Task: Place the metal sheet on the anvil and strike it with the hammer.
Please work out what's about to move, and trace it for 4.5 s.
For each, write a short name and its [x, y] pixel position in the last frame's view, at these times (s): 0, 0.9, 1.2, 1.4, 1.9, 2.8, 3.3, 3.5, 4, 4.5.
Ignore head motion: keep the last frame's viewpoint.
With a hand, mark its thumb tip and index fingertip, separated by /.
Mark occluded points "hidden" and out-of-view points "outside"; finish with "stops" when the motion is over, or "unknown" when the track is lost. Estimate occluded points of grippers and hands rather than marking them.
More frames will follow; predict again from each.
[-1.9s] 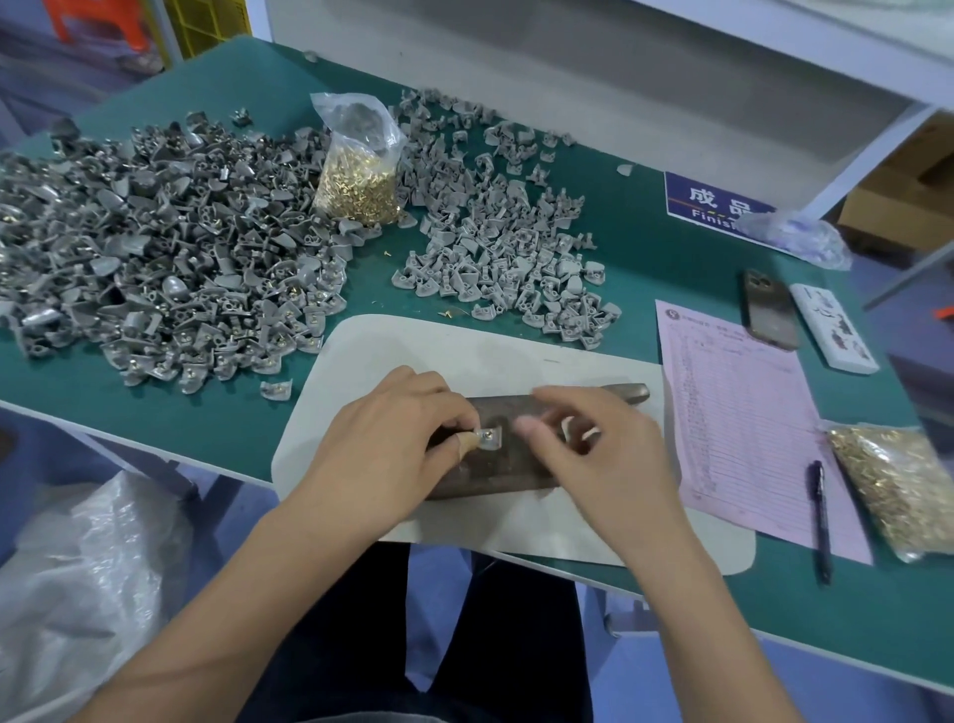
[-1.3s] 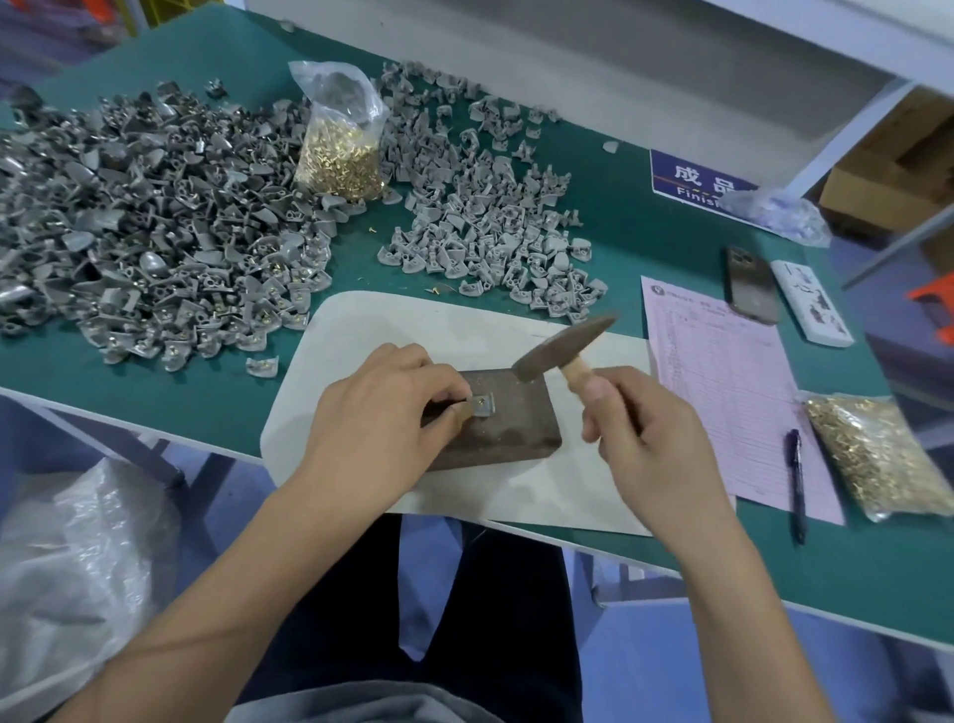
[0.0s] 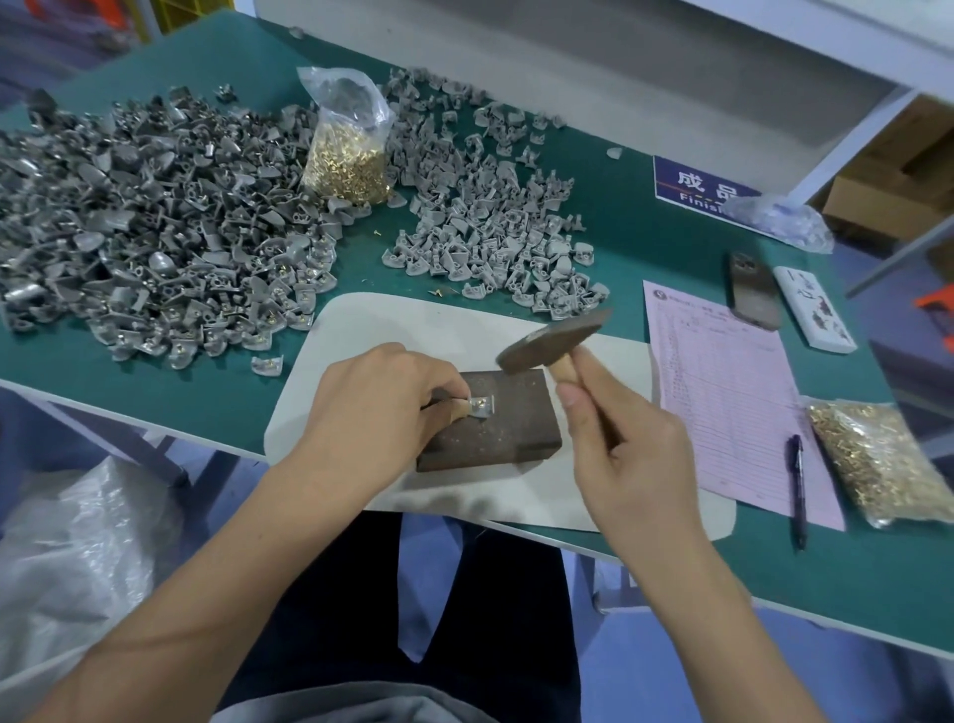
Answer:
wooden-handled hammer: [562, 365] [590, 387] [634, 458] stops
small grey metal piece: [480, 407] [480, 407] [422, 382] [332, 387] [253, 358] hidden hidden hidden hidden hidden
small grey metal piece: hidden hidden hidden hidden hidden hidden [482, 280] [491, 279] [477, 280] [489, 399]
left hand: [469, 395]/[469, 388] [466, 400]/[463, 396] [415, 396]/[411, 392] [328, 396]/[322, 395] [229, 392]/[233, 377] [435, 282]/[437, 275] [477, 280]/[476, 290] [491, 279]/[487, 298] [471, 277]/[471, 275] [480, 395]/[485, 384]
right hand: [566, 393]/[562, 345] [600, 387]/[591, 385] [435, 383]/[431, 382] [338, 382]/[336, 384] [262, 345]/[263, 352] [476, 305]/[473, 318] [489, 294]/[489, 275] [501, 286]/[496, 280] [521, 282]/[515, 283] [513, 384]/[508, 383]

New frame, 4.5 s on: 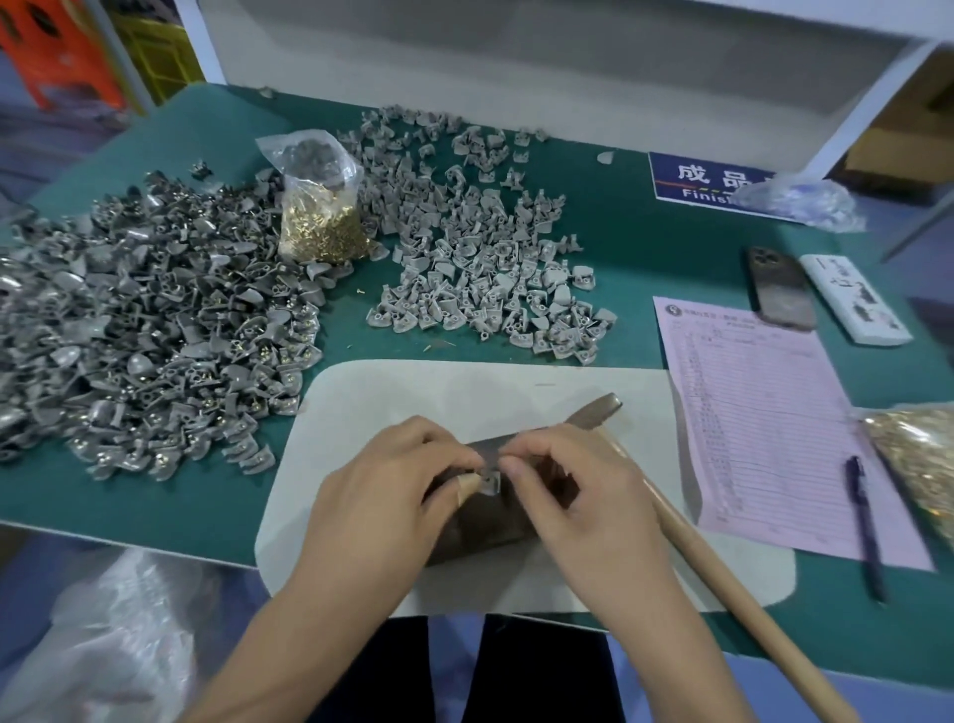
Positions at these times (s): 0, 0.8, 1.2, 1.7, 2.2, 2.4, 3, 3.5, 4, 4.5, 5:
wooden-handled hammer: [690, 544] [690, 544] [690, 544] [690, 544] [606, 449] [614, 444] [559, 464] [540, 476] [543, 480] [610, 414] [643, 496]
small grey metal piece: [489, 482] [479, 482] [480, 485] [480, 486] [487, 492] [488, 491] [490, 488] [488, 488] [488, 487] [490, 487] [466, 462]
left hand: [478, 477]/[483, 464] [469, 483]/[478, 469] [473, 485]/[477, 474] [476, 485]/[477, 474] [480, 483]/[478, 476] [480, 484]/[477, 479] [478, 488]/[476, 475] [480, 485]/[479, 476] [478, 483]/[479, 476] [476, 487]/[474, 480] [458, 483]/[463, 469]
right hand: [513, 461]/[507, 461] [489, 489]/[485, 496] [488, 486]/[483, 496] [490, 486]/[486, 493] [605, 441]/[617, 415] [619, 463]/[619, 440] [576, 491]/[560, 460] [552, 502]/[542, 456] [556, 503]/[546, 468] [631, 438]/[620, 406] [474, 470]/[470, 462]

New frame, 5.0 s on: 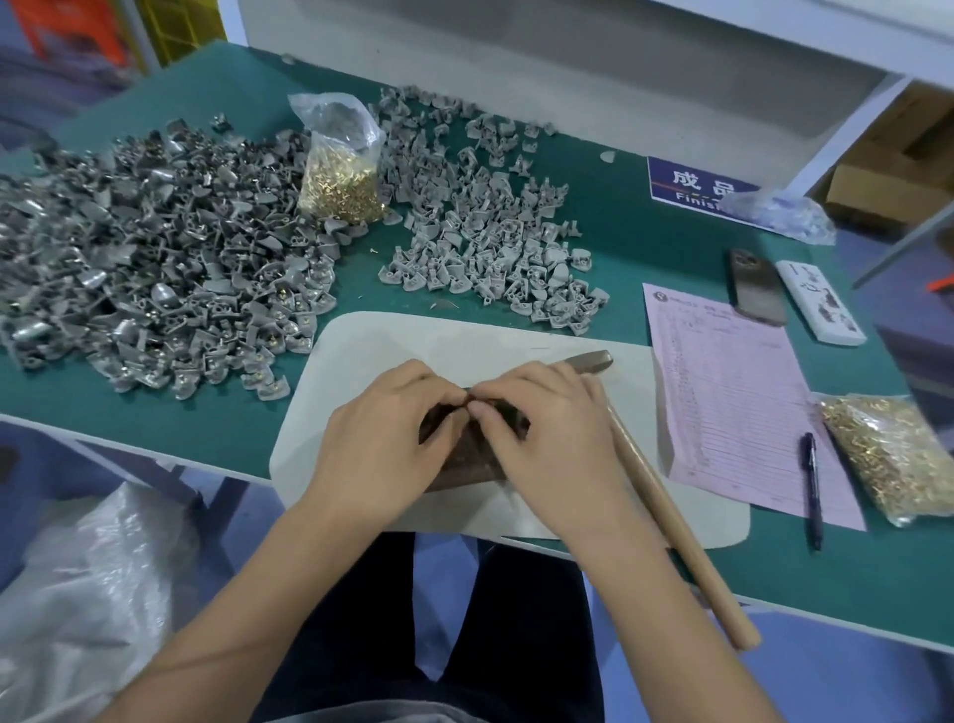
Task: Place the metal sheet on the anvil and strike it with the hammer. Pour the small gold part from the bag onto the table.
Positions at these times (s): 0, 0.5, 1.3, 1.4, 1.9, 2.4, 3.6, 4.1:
small grey metal piece: [468, 397] [296, 409] [233, 357] [245, 339] hidden hidden hidden hidden
left hand: [460, 414]/[465, 403] [228, 441]/[228, 424] [223, 394]/[228, 372] [236, 381]/[248, 358] [373, 304]/[385, 305] [373, 214]/[381, 219] [317, 141]/[307, 161] [314, 157]/[307, 191]
right hand: [476, 402]/[472, 396] [294, 391]/[299, 398] [239, 339]/[230, 344] [261, 325]/[254, 329] [479, 297]/[467, 311] [473, 310]/[444, 295] [363, 176]/[342, 171] [360, 185]/[356, 173]

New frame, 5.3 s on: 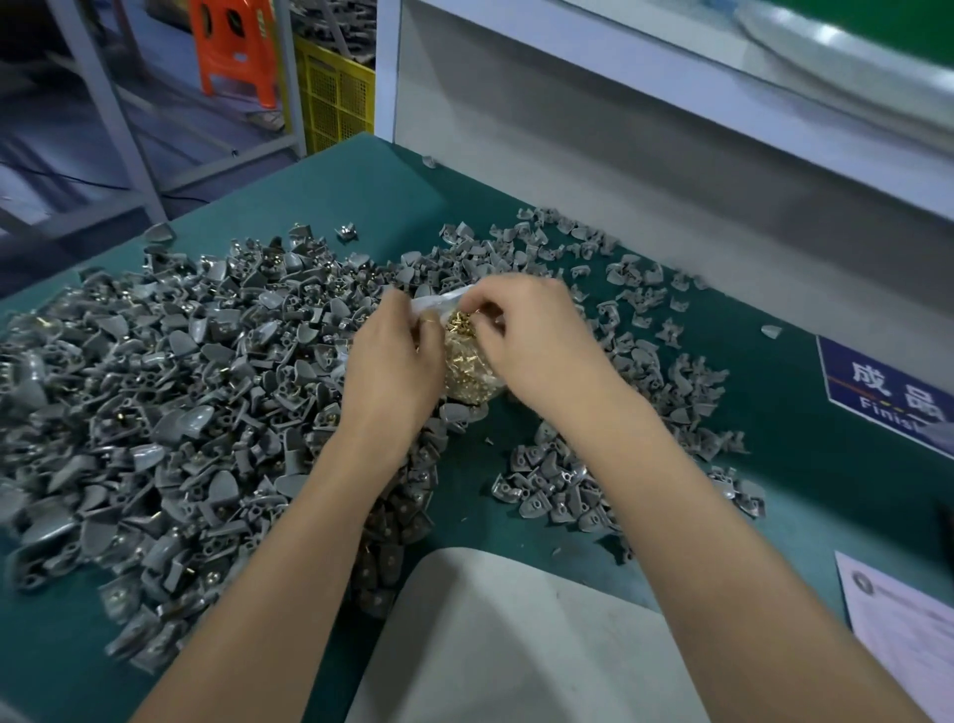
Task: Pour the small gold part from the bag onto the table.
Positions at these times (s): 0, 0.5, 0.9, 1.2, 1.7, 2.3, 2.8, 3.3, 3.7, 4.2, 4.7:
open clear bag of gold rivets: [465, 350] [472, 341] [477, 339] [480, 330] [513, 275] [557, 575] [587, 597] [661, 602] [648, 590] [635, 601] [613, 600]
left hand: [425, 310]/[421, 333] [415, 311]/[425, 328] [446, 295]/[425, 327] [455, 295]/[446, 327] [468, 202]/[486, 237] [671, 683]/[555, 545] [654, 688]/[581, 579] outside/[654, 570] [487, 534]/[571, 519] [474, 506]/[552, 518] [495, 541]/[564, 564]
right hand: [472, 319]/[458, 309] [479, 354]/[450, 293] [496, 283]/[463, 285] [501, 291]/[512, 329] [577, 195]/[537, 206] [631, 544]/[672, 675] [759, 584]/[720, 636] [676, 597]/[593, 587] [680, 562]/[627, 564] [661, 576]/[607, 562] [631, 564]/[586, 564]

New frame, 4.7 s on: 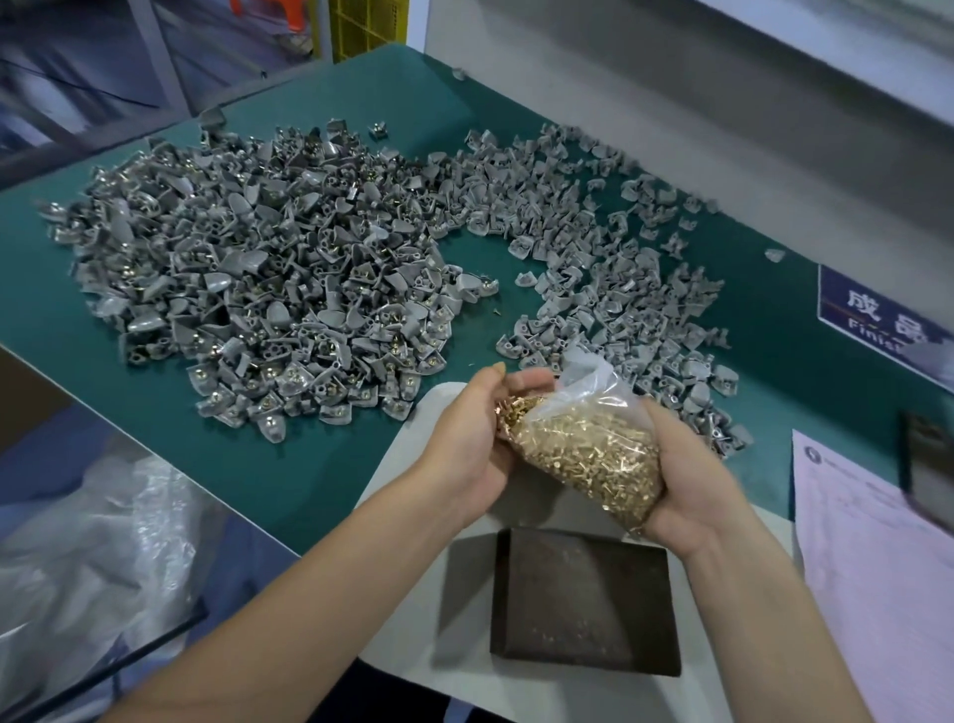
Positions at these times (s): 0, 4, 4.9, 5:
open clear bag of gold rivets: [592, 440] [680, 455] [587, 200] [553, 168]
left hand: [497, 370]/[551, 388] [645, 420]/[643, 361] [565, 136]/[567, 160] [524, 126]/[529, 153]
right hand: [606, 391]/[571, 401] [719, 459]/[700, 444] [631, 177]/[608, 175] [589, 142]/[567, 137]

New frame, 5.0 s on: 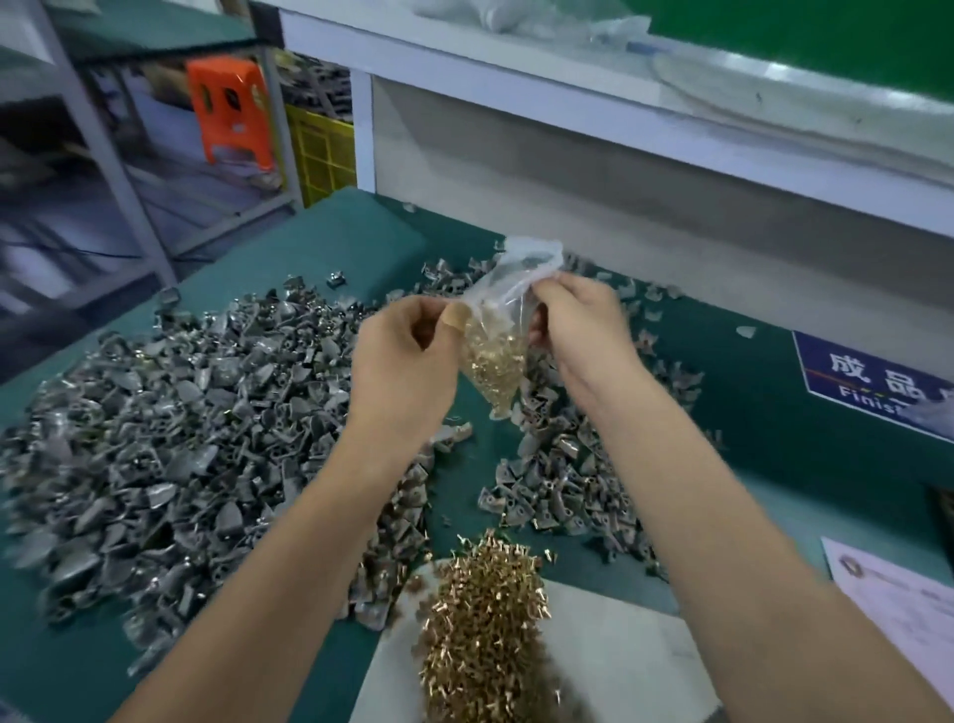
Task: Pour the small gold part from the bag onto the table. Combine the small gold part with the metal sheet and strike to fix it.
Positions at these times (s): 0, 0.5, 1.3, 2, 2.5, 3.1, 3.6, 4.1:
open clear bag of gold rivets: [499, 331] [439, 354] [433, 375] stops
left hand: [462, 300]/[472, 321] [403, 342]/[410, 364] outside/[457, 721] outside outside outside outside outside
right hand: [534, 287]/[510, 289] [469, 311]/[452, 309] [564, 487]/[553, 480] outside outside outside/[630, 687] outside/[644, 706] [482, 705]/[487, 624]

